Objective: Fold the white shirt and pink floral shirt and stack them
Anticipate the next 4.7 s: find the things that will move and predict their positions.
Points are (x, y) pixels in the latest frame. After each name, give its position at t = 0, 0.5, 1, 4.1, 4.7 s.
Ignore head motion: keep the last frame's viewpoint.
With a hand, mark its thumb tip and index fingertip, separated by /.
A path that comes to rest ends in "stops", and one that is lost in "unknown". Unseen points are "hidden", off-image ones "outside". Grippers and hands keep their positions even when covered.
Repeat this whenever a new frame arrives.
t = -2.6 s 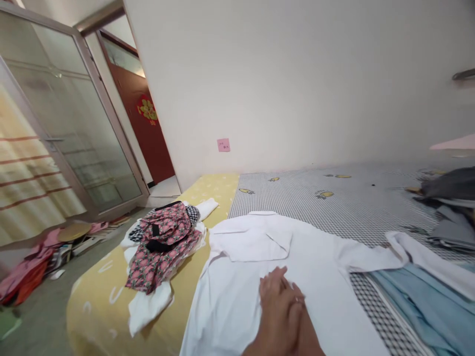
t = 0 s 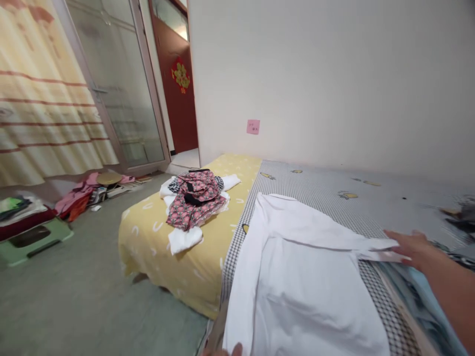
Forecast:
white long-sleeved shirt: (304, 282) (311, 303) (310, 304) (305, 255) (295, 238)
right hand: (384, 228)/(408, 223) (256, 305)/(253, 309) (243, 322)/(245, 304) (302, 258)/(294, 263) (300, 206)/(300, 211)

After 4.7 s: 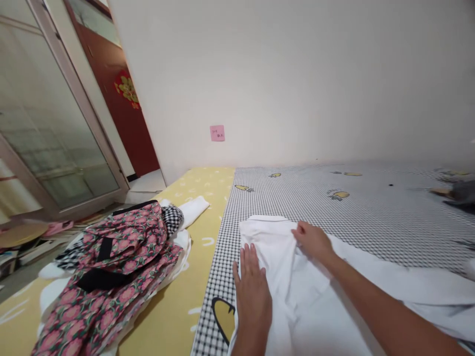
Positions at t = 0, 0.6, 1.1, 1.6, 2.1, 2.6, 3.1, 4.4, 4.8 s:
white long-sleeved shirt: (304, 302) (297, 296) (299, 285) (299, 300) (322, 306) (326, 304) (317, 308) stops
left hand: (255, 274)/(255, 248) (267, 271)/(257, 252) (263, 273)/(257, 251) (254, 271)/(253, 250) (255, 266)/(252, 247) (254, 268)/(252, 249) (255, 270)/(253, 248) (256, 267)/(253, 248) (256, 266)/(252, 248)
right hand: (295, 235)/(297, 241) (253, 216)/(255, 221) (240, 224)/(241, 226) (295, 271)/(287, 254) outside/(467, 230) (453, 258)/(472, 263) unknown

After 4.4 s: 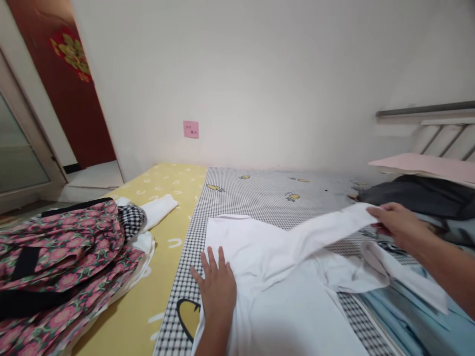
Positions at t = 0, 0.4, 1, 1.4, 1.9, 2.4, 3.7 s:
white long-sleeved shirt: (275, 292) (273, 292) (263, 304) (265, 298) (256, 294) (254, 290) (279, 283)
left hand: (223, 265)/(220, 248) (223, 264)/(220, 247) (230, 276)/(232, 257) (234, 275)/(225, 252) (224, 269)/(222, 250) (211, 272)/(208, 255) (231, 264)/(232, 246)

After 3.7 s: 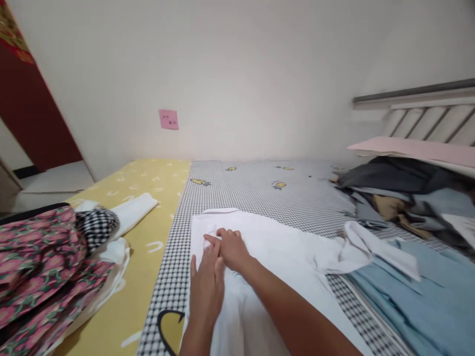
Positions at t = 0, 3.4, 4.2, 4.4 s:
white long-sleeved shirt: (271, 277) (247, 282) (239, 318) (239, 318)
left hand: (219, 264)/(220, 244) (251, 210)/(242, 213) (200, 254)/(198, 250) outside

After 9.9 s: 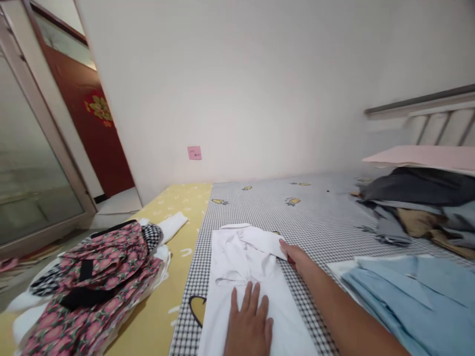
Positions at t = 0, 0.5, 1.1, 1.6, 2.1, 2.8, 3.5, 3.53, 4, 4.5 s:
white long-sleeved shirt: (249, 279) (250, 279) (257, 290) (253, 289) (246, 287) (249, 285) (251, 284) (250, 284) (253, 287) (261, 342)
left hand: (267, 314)/(269, 296) (269, 312)/(261, 288) (262, 308)/(252, 289) (260, 307)/(251, 284) (262, 307)/(251, 285) (262, 308)/(251, 287) (263, 307)/(252, 286) (263, 307)/(251, 286) (260, 306)/(251, 284) outside/(253, 354)

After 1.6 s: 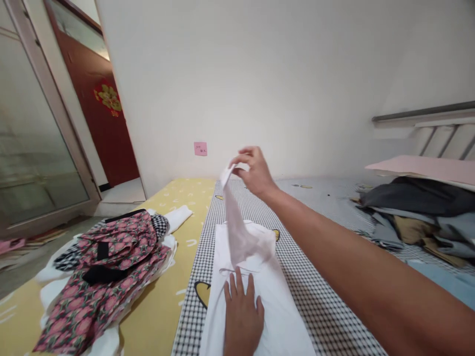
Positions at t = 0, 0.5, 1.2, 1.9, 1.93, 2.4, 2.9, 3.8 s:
white long-sleeved shirt: (256, 277) (248, 276) (250, 276) (250, 275) (250, 276) (253, 278) (258, 325) (258, 325)
left hand: (258, 296)/(251, 276) (260, 297)/(251, 276) (260, 297)/(251, 278) (261, 296)/(251, 277) (261, 296)/(251, 277) (258, 295)/(250, 276) (243, 351)/(251, 335) outside
right hand: (236, 173)/(232, 172) (243, 200)/(243, 203) (249, 228)/(237, 212) (255, 250)/(256, 245) (253, 248)/(254, 244) (259, 249)/(256, 235) outside outside

